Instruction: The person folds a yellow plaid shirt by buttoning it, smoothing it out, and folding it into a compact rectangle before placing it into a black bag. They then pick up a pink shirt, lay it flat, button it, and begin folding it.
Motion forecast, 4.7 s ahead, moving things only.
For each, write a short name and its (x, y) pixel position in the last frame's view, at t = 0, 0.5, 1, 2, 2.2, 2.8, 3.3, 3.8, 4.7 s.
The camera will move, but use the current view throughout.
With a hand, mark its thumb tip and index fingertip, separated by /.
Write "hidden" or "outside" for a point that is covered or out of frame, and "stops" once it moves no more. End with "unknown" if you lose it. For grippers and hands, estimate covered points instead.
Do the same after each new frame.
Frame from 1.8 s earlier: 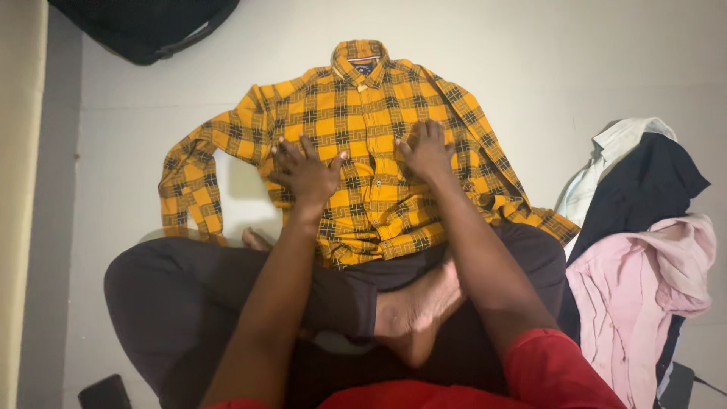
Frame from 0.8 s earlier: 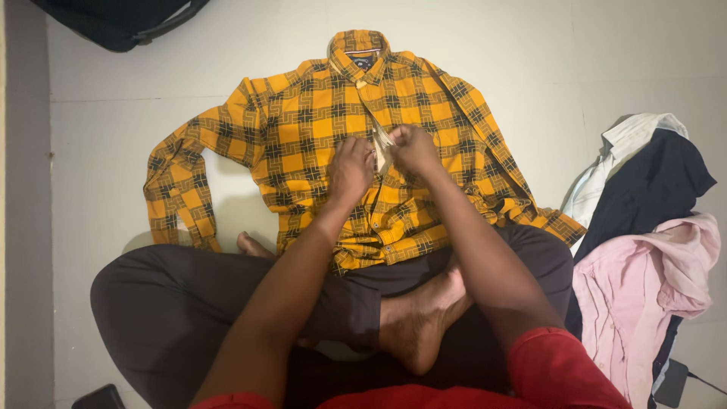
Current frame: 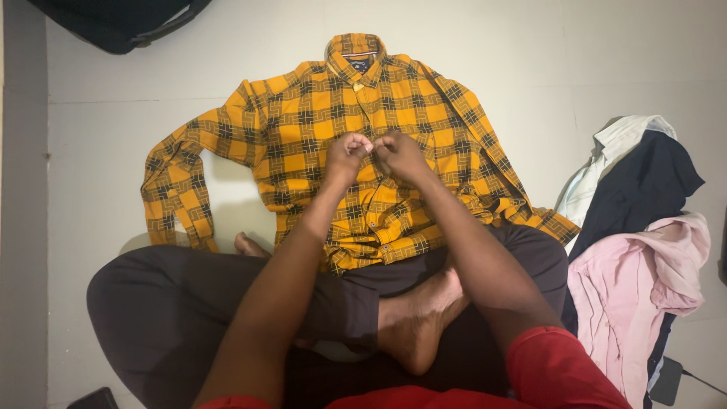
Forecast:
yellow plaid shirt: (368, 160) (365, 161) (367, 159) (368, 159) (368, 159) (368, 160) (367, 160) (363, 155) (324, 122)
left hand: (368, 149)/(369, 146) (365, 148)/(358, 139) (366, 145)/(366, 139) (367, 148)/(368, 141) (367, 149)/(367, 141) (366, 147)/(366, 144) (365, 147)/(363, 140) (367, 152)/(355, 128) (295, 105)/(266, 115)
right hand: (378, 150)/(375, 152) (372, 153)/(367, 150) (379, 145)/(382, 139) (376, 142)/(382, 139) (378, 146)/(381, 140) (374, 148)/(380, 143) (374, 148)/(374, 142) (380, 145)/(378, 140) (421, 149)/(422, 128)

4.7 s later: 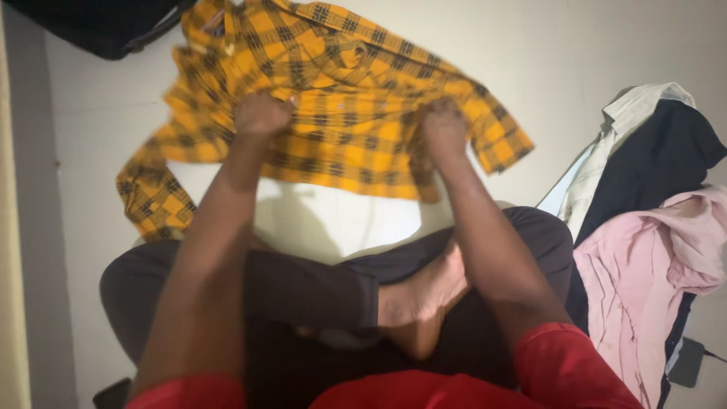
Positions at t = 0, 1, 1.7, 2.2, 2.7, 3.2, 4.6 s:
yellow plaid shirt: (324, 114) (320, 137) (370, 103) (363, 108) (369, 133) (360, 134) (360, 111)
left hand: (294, 98)/(267, 110) (123, 147)/(124, 136) (284, 69)/(254, 22) (316, 196)/(287, 148) (244, 129)/(241, 113) (299, 73)/(278, 34) (339, 221)/(346, 214)
right hand: (424, 137)/(424, 115) (355, 229)/(369, 226) (484, 91)/(500, 67) (444, 177)/(449, 153) (440, 154)/(448, 144) (444, 137)/(453, 131) (511, 114)/(514, 112)

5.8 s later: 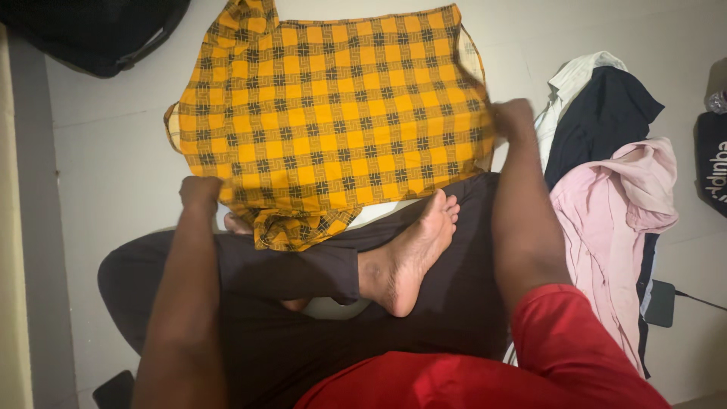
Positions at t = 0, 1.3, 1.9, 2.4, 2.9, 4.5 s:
yellow plaid shirt: (335, 114) (330, 105) (333, 104) (332, 102) (327, 93) (327, 93)
left hand: (217, 176)/(205, 180) (234, 124)/(205, 103) (230, 119)/(200, 99) (229, 121)/(198, 100) (236, 112)/(208, 88) (248, 52)/(221, 24)
right hand: (491, 117)/(495, 108) (454, 56)/(472, 38) (483, 34)/(489, 37) (451, 28)/(465, 16) (399, 45)/(401, 29) unknown

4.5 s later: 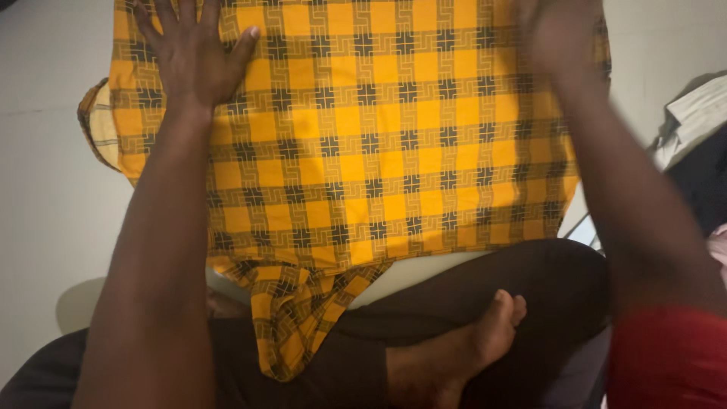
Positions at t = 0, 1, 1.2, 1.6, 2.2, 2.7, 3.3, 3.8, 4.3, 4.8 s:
yellow plaid shirt: (352, 116) (352, 116) (352, 116) (352, 116) (386, 120) (402, 123) (409, 111) (392, 92) (378, 116) (374, 96)
left hand: (257, 29)/outside (305, 138)/(277, 91) (301, 139)/(273, 94) (254, 148)/(201, 112) (235, 198)/(230, 181) (212, 213)/(234, 192) (215, 179)/(202, 158) (207, 145)/(199, 133) (209, 143)/(203, 139) (192, 135)/(203, 142)

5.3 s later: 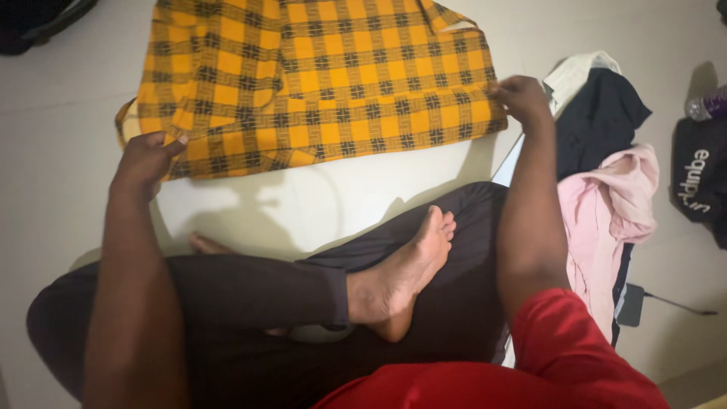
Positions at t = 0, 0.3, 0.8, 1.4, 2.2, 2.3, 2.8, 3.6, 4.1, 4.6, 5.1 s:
left hand: (184, 140)/(185, 144) (187, 138)/(190, 141) (182, 148)/(174, 152) (184, 140)/(180, 148) (185, 133)/(167, 127) (210, 131)/(191, 117) (258, 143)/(236, 105) (256, 139)/(233, 99) (256, 138)/(234, 100) (249, 144)/(227, 103) (252, 146)/(232, 106)
right hand: (491, 92)/(497, 90) (462, 103)/(479, 87) (471, 102)/(474, 97) (474, 93)/(475, 93) (467, 87)/(471, 82) (468, 87)/(473, 80) (332, 152)/(320, 115) (446, 84)/(457, 53) (397, 114)/(396, 76) (444, 110)/(449, 76) (419, 112)/(433, 85)

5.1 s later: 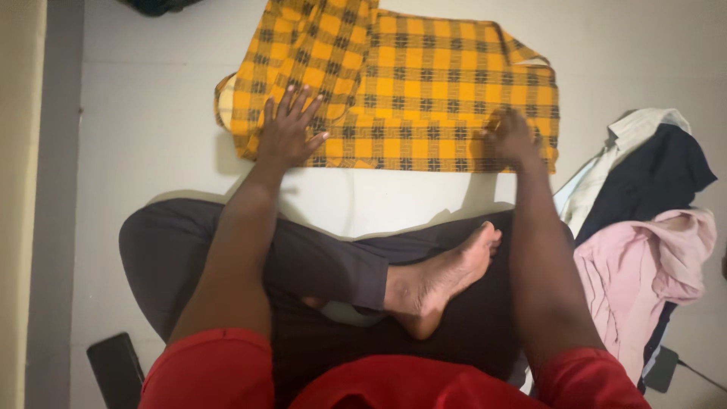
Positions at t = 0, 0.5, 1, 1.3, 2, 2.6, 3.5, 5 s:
yellow plaid shirt: (398, 93) (398, 93) (384, 99) (383, 106) (402, 94) (379, 102) (388, 94) (382, 89)
left hand: (326, 135)/(317, 97) (309, 121)/(297, 104) (329, 2)/outside outside (431, 147)/(448, 117) (284, 141)/(279, 113) (274, 141)/(271, 128) (296, 104)/(267, 86)
right hand: (484, 132)/(502, 110) (489, 122)/(497, 109) (482, 125)/(495, 111) (479, 131)/(490, 119) (486, 135)/(497, 112) (489, 117)/(493, 127) (513, 136)/(521, 130) (463, 138)/(488, 125)

